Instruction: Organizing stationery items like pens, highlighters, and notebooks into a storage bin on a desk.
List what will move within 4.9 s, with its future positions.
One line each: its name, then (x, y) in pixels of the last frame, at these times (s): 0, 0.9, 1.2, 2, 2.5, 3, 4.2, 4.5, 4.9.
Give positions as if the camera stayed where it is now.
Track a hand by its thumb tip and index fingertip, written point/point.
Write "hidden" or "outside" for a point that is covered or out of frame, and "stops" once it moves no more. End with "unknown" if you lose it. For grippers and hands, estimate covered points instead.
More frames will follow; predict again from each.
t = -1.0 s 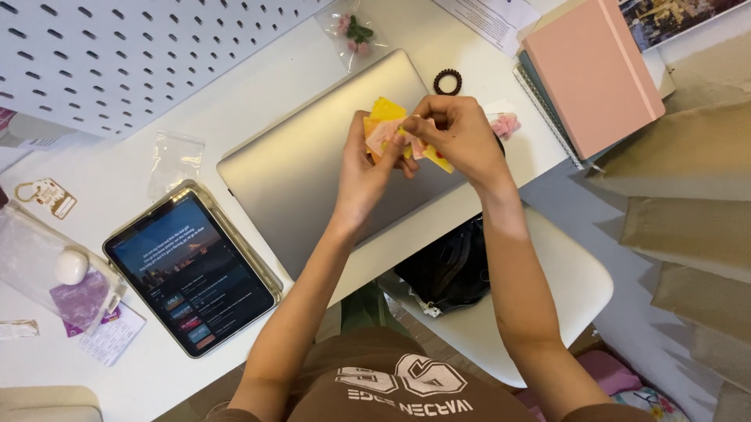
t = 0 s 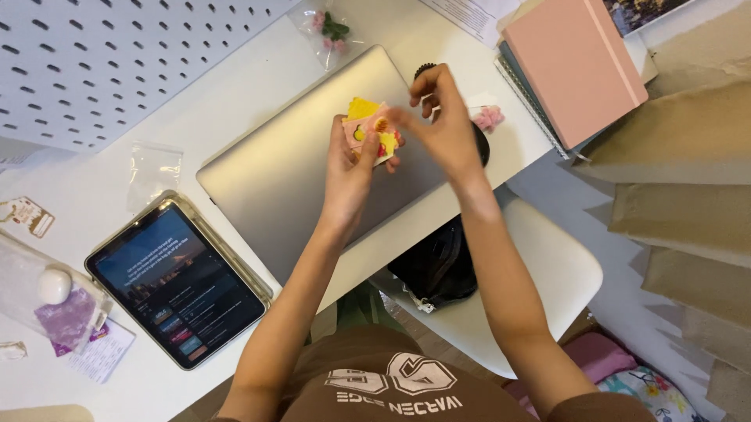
bunch of yellow and pink stickers: (368, 130) (352, 152) (335, 159) (192, 289) (114, 355) (155, 309) (237, 174) (247, 159) (237, 182)
small yellow and pink sticker: hidden (472, 86) (389, 134) (204, 279) (139, 317) (166, 304) hidden hidden hidden
small empty clear plastic bag: (154, 173) (154, 173) (154, 173) (154, 173) (154, 173) (154, 173) (177, 176) (182, 153) (205, 219)
left hand: (375, 127)/(374, 120) (350, 145)/(355, 143) (338, 158)/(340, 153) (185, 298)/(198, 273) (112, 362)/(111, 342) (159, 311)/(161, 303) (217, 168)/(149, 134) (199, 138)/(153, 119) (166, 158)/(193, 158)
right hand: (395, 108)/(416, 92) (472, 87)/(472, 84) (398, 129)/(394, 116) (203, 284)/(190, 259) (133, 318)/(131, 298) (157, 311)/(151, 287) (235, 171)/(237, 169) (245, 154)/(244, 156) (232, 181)/(224, 160)

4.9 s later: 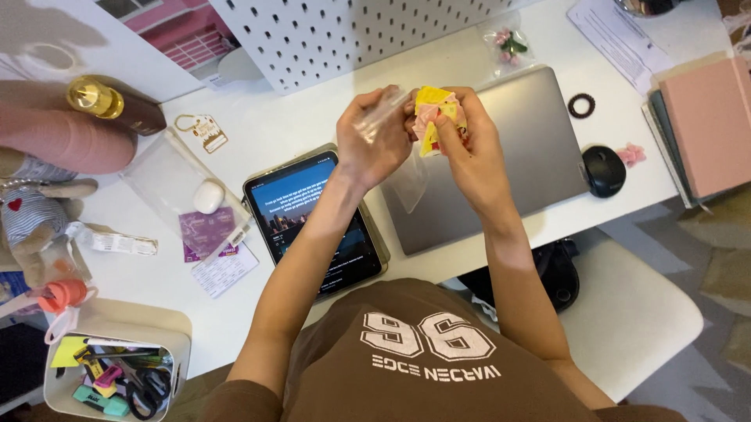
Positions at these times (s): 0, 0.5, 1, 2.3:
bunch of yellow and pink stickers: (437, 118) (448, 117) (459, 116) (431, 132)
small empty clear plastic bag: (397, 143) (430, 141) (438, 150) (423, 149)
left hand: (379, 89)/(397, 95) (429, 117)/(427, 112) (441, 135)/(426, 139) (429, 156)/(426, 160)
right hand: (436, 115)/(432, 99) (441, 122)/(443, 106) (442, 127)/(459, 102) (426, 147)/(433, 120)

